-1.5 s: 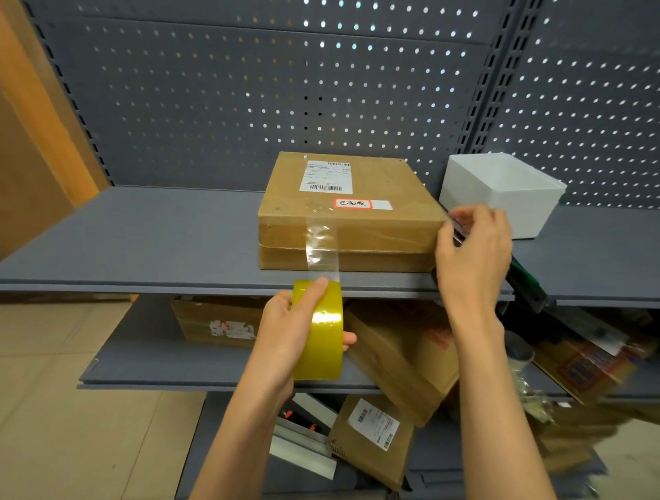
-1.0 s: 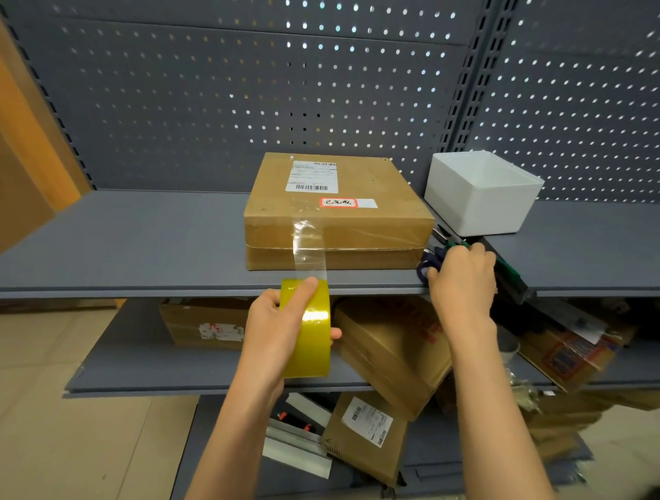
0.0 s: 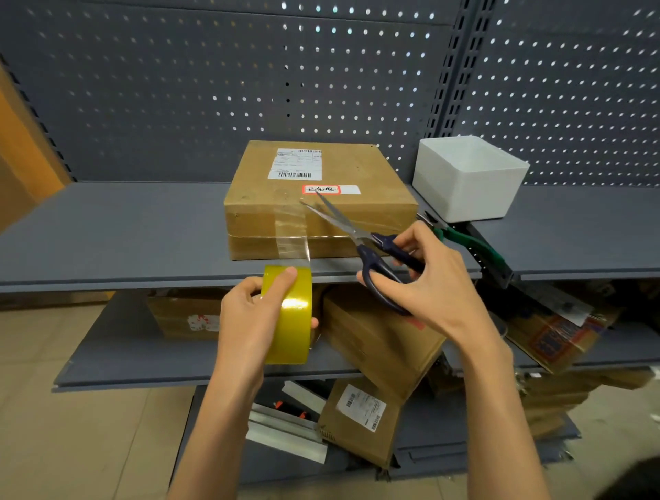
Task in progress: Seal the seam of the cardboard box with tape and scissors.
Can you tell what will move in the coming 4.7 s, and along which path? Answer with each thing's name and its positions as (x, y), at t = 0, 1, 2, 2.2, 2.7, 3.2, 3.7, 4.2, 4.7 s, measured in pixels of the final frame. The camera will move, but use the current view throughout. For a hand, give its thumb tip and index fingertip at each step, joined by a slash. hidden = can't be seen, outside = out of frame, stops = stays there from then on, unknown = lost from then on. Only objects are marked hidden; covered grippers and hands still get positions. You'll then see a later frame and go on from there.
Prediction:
yellow tape roll: (288, 314) (286, 316) (275, 317) (267, 316) (241, 302) (149, 291) (147, 250) (155, 242) (158, 225)
dark blue-handled scissors: (369, 248) (345, 264) (333, 276) (324, 285) (300, 289) (315, 266) (429, 198) (442, 235) (439, 237)
left hand: (296, 264)/(292, 278) (297, 266)/(288, 281) (285, 268)/(277, 282) (278, 267)/(270, 282) (258, 267)/(231, 282) (187, 256)/(155, 274) (190, 228)/(153, 229) (201, 227)/(163, 218) (199, 223)/(167, 207)
right hand: (357, 271)/(392, 251) (340, 286)/(365, 272) (331, 297)/(354, 287) (325, 305)/(350, 292) (308, 309)/(334, 291) (327, 285)/(360, 268) (436, 211)/(450, 207) (449, 248)/(462, 243) (442, 221)/(442, 212)

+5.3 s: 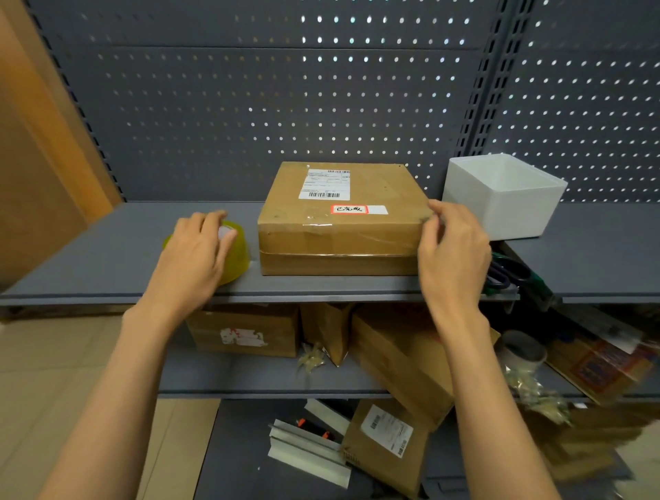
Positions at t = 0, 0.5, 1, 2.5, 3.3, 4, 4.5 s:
left hand: (234, 231)/(222, 213) (308, 226)/(316, 196) (309, 212)/(316, 207) (316, 235)/(316, 207) (321, 242)/(313, 208) (308, 238)/(297, 204) (233, 264)/(217, 243)
right hand: (437, 214)/(431, 199) (315, 213)/(313, 204) (348, 210)/(343, 209) (312, 224)/(312, 211) (325, 229)/(318, 208) (417, 220)/(417, 204) (404, 216)/(400, 206)

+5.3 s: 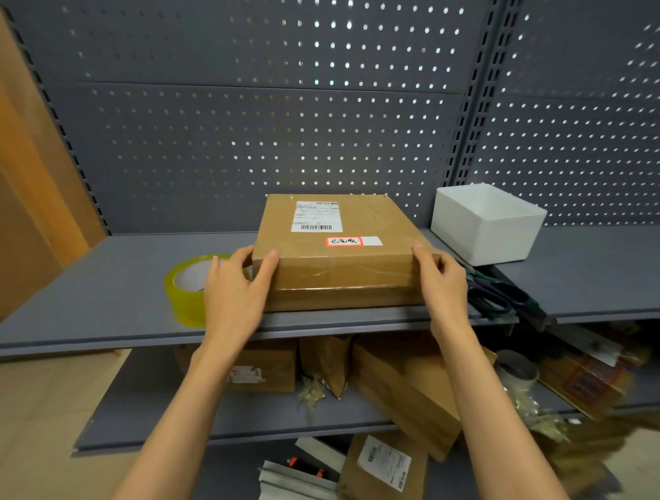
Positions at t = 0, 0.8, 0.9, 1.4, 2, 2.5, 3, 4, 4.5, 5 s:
yellow tape roll: (198, 290) (198, 290) (198, 290) (198, 290) (198, 290) (198, 290) (198, 290) (211, 282) (204, 256) (316, 282)
flat cardboard box with shipping label and red sticker: (338, 249) (406, 121) (404, 94) (375, 125) (370, 212) (361, 250) (356, 246) stops
left hand: (273, 248)/(254, 241) (318, 213)/(232, 201) (374, 208)/(284, 189) (285, 197)/(260, 156) (275, 232)/(276, 214) (280, 246)/(293, 248) (277, 233)/(289, 237) (247, 298)/(227, 268) (221, 243)/(188, 239) (325, 270)/(308, 249)
right hand: (421, 239)/(421, 246) (441, 195)/(472, 180) (406, 200)/(462, 181) (488, 171)/(508, 165) (461, 233)/(464, 216) (441, 245)/(444, 234) (431, 238)/(435, 232) (377, 257)/(374, 252) (375, 261)/(371, 258) (361, 219)/(349, 206)

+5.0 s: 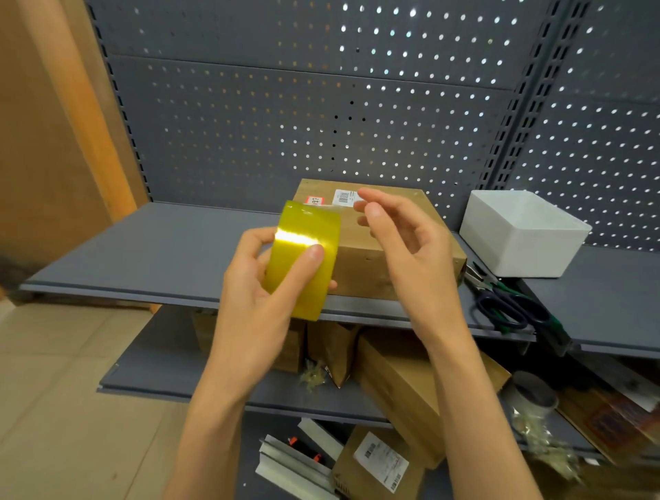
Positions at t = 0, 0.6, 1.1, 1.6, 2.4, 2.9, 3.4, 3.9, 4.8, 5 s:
yellow tape roll: (303, 260) (321, 283) (310, 307) (301, 313) (294, 309) (261, 276) (259, 271) (274, 266) (272, 287) (271, 287)
left hand: (318, 250)/(308, 230) (342, 287)/(326, 258) (338, 282)/(332, 271) (323, 279)/(325, 279) (310, 271)/(325, 286) (278, 231)/(288, 255) (276, 236)/(285, 252) (291, 232)/(296, 247) (290, 251)/(289, 266) (288, 254)/(288, 267)
right hand: (366, 207)/(354, 192) (340, 243)/(335, 239) (326, 267)/(321, 268) (316, 254)/(309, 254) (313, 227)/(307, 229) (285, 199)/(281, 199) (283, 207)/(280, 212) (292, 210)/(290, 215) (287, 215)/(287, 216) (308, 208)/(299, 204)

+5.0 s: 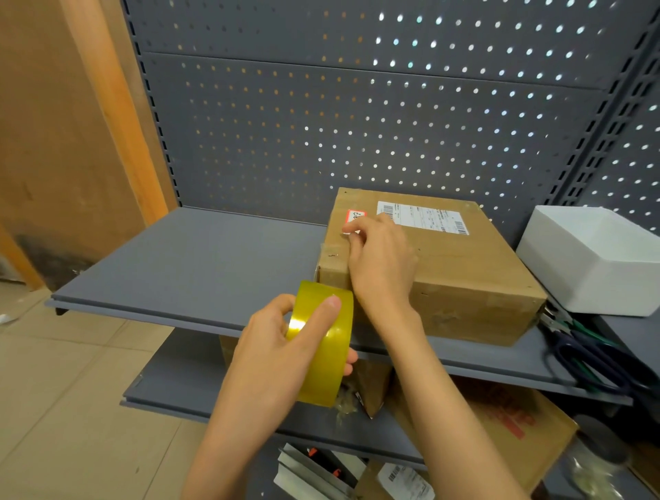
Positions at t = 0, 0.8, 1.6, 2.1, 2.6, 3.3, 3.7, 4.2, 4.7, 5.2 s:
yellow tape roll: (322, 343) (318, 380) (323, 384) (317, 387) (314, 390) (317, 394) stops
dark blue-handled scissors: (580, 354) (580, 354) (580, 354) (580, 354) (580, 354) (565, 337) (567, 344) (481, 305) (444, 352) (416, 348)
left hand: (339, 295)/(335, 306) (348, 324)/(332, 338) (342, 330)/(335, 339) (338, 334)/(336, 342) (333, 328)/(337, 345) (335, 329)/(341, 349) (335, 330)/(341, 349) (335, 330)/(340, 346) (338, 329)/(344, 350) (336, 329)/(341, 345)
right hand: (352, 227)/(342, 221) (337, 261)/(318, 240) (302, 292)/(315, 234) (304, 287)/(316, 231) (521, 270)/(507, 261) (578, 338)/(586, 333) (574, 351)/(603, 342) (456, 332)/(503, 310) (416, 383)/(460, 341) (396, 387)/(431, 342)

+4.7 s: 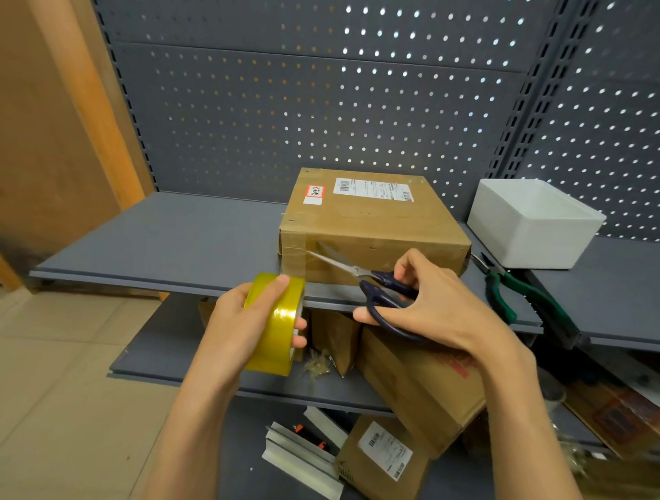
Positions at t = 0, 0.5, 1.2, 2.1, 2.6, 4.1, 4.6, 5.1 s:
yellow tape roll: (274, 324) (275, 324) (274, 323) (271, 325) (285, 309) (247, 283) (254, 289) (240, 274)
dark blue-handled scissors: (377, 286) (355, 284) (349, 282) (350, 292) (377, 278) (513, 266) (498, 290) (488, 286)
left hand: (289, 270)/(297, 289) (289, 271)/(295, 287) (287, 271)/(295, 287) (285, 275)/(291, 284) (298, 261)/(304, 270) (252, 244)/(253, 258) (258, 252)/(260, 266) (247, 243)/(244, 268)
right hand: (354, 310)/(395, 281) (337, 312)/(373, 284) (336, 308)/(369, 282) (337, 319)/(372, 293) (361, 315)/(398, 281) (509, 266)/(531, 262) (500, 292)/(518, 283) (502, 261)/(503, 262)

